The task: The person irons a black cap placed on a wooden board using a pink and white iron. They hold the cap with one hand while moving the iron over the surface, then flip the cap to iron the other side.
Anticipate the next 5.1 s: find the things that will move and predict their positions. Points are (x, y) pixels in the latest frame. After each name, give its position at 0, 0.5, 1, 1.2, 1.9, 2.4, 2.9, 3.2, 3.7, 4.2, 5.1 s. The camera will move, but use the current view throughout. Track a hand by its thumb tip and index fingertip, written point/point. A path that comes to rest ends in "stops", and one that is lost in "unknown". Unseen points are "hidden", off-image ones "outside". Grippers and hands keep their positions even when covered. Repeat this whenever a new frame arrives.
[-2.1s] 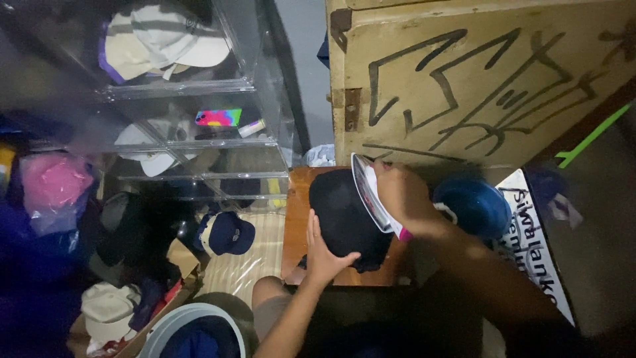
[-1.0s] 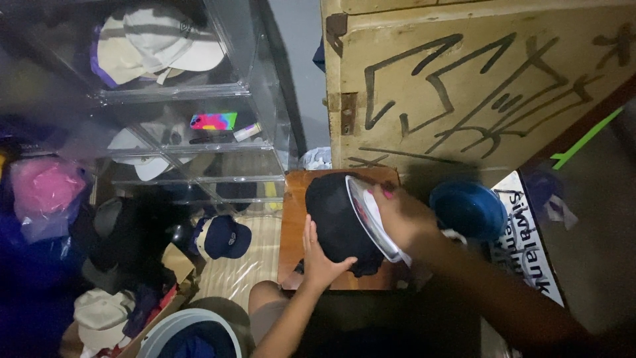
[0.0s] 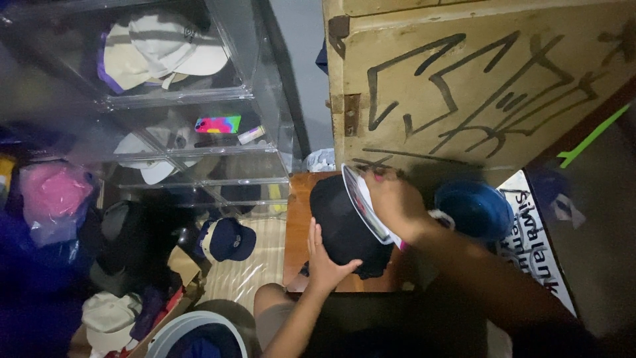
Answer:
pink and white iron: (371, 205) (365, 202) (385, 233) (367, 199) (362, 198) (382, 231) (367, 201) (385, 238) (375, 213) (370, 208) (355, 195)
right hand: (376, 187)/(372, 183) (369, 180)/(366, 180) (391, 227)/(387, 212) (372, 176)/(370, 176) (367, 177)/(364, 176) (388, 224)/(384, 209) (371, 181)/(367, 176) (393, 241)/(392, 221) (368, 173)/(378, 192) (366, 168)/(371, 183) (352, 176)/(352, 171)

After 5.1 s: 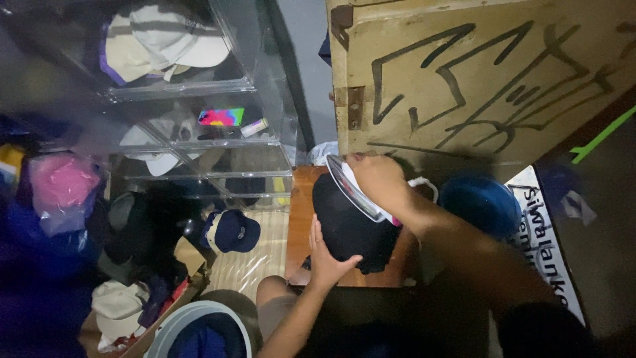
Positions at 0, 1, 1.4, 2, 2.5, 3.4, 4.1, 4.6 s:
pink and white iron: (360, 189) (378, 207) (368, 187) (386, 216) (402, 222) (402, 208) (414, 206) (393, 220)
black cap: (352, 225) (349, 222) (355, 223) (350, 220) (352, 220) (354, 216) (356, 218) (355, 209)
right hand: (357, 170)/(357, 165) (372, 166)/(384, 192) (368, 166)/(368, 160) (393, 206)/(394, 189) (410, 208)/(409, 205) (393, 205)/(412, 202) (408, 198)/(430, 197) (388, 221)/(402, 213)

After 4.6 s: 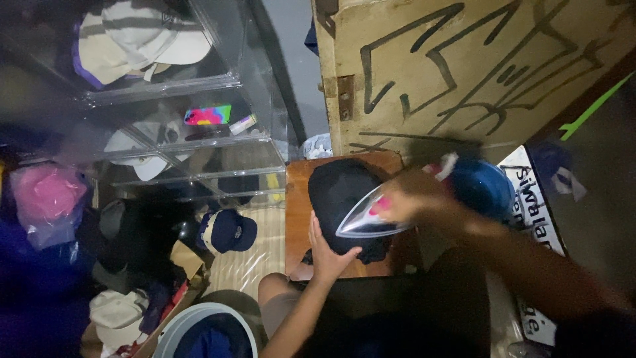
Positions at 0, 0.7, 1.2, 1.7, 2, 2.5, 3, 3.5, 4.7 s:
pink and white iron: (385, 210) (372, 225) (354, 238) (404, 204) (397, 215) (408, 220) (412, 222) (402, 219) (399, 217)
left hand: (362, 251)/(313, 216) (358, 250)/(312, 219) (358, 252)/(311, 220) (359, 250)/(311, 218) (359, 249)/(311, 217) (364, 242)/(309, 195) stops
right hand: (380, 212)/(393, 203) (357, 229)/(373, 217) (334, 248)/(350, 238) (402, 194)/(415, 201) (397, 202)/(415, 207) (413, 190)/(415, 195) (413, 192)/(417, 198) (400, 200)/(411, 197) (395, 199)/(407, 194)

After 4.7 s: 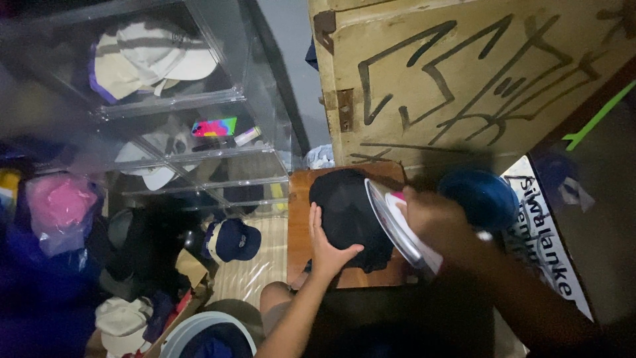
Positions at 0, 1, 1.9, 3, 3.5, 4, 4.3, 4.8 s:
pink and white iron: (401, 225) (363, 189) (369, 190) (372, 179) (417, 198) (454, 263) (441, 253) (430, 251)
black cap: (348, 220) (349, 222) (349, 221) (354, 219) (353, 217) (348, 240) (353, 238) (359, 242)
left hand: (365, 248)/(316, 203) (366, 248)/(318, 205) (366, 246)/(320, 205) (365, 246)/(320, 205) (365, 246)/(309, 207) (294, 205)/(289, 191) (309, 226)/(306, 210) (336, 234)/(315, 206)
right hand: (397, 207)/(409, 202) (363, 156)/(368, 167) (361, 160)/(370, 171) (362, 142)/(372, 153) (401, 166)/(403, 168) (440, 236)/(436, 234) (431, 218)/(426, 218) (422, 223)/(420, 233)

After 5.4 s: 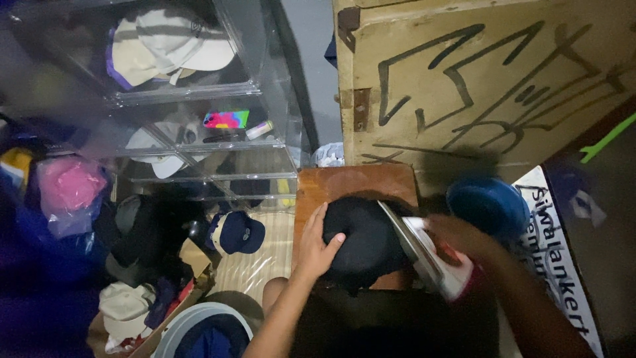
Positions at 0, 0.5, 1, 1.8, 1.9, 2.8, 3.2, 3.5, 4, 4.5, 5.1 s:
pink and white iron: (431, 252) (435, 262) (425, 247) (440, 267) (444, 272) (418, 223) (407, 229) (374, 209) (356, 205) (368, 209) (378, 211)
black cap: (362, 241) (365, 244) (367, 242) (369, 243) (369, 243) (373, 246) stops
left hand: (343, 234)/(326, 203) (315, 213)/(318, 201) (352, 257)/(324, 213) (355, 259)/(326, 212) (353, 262)/(328, 213) (355, 262)/(330, 214) (362, 272)/(317, 216) (361, 276)/(312, 218) (359, 281)/(314, 221) (358, 277)/(313, 221) (356, 272)/(314, 220)
right hand: (424, 226)/(425, 233) (434, 234)/(430, 234) (426, 218)/(424, 233) (433, 237)/(432, 250) (444, 236)/(447, 244) (415, 197)/(416, 210) (399, 210)/(408, 211) (362, 189)/(373, 188) (340, 192)/(356, 191) (356, 198)/(372, 196) (368, 200)/(387, 197)

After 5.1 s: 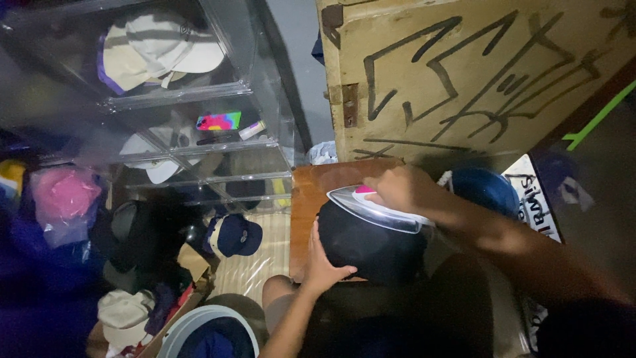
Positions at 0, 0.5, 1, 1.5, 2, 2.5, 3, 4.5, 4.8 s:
pink and white iron: (378, 207) (341, 194) (351, 198) (346, 197) (352, 198) (389, 212) (381, 202) (341, 197) (359, 202)
right hand: (367, 196)/(386, 193) (318, 179)/(333, 170) (328, 188)/(344, 179) (324, 191)/(338, 182) (334, 183)/(347, 177) (378, 190)/(391, 197) (371, 173)/(389, 183) (321, 186)/(330, 177) (343, 189)/(358, 184)

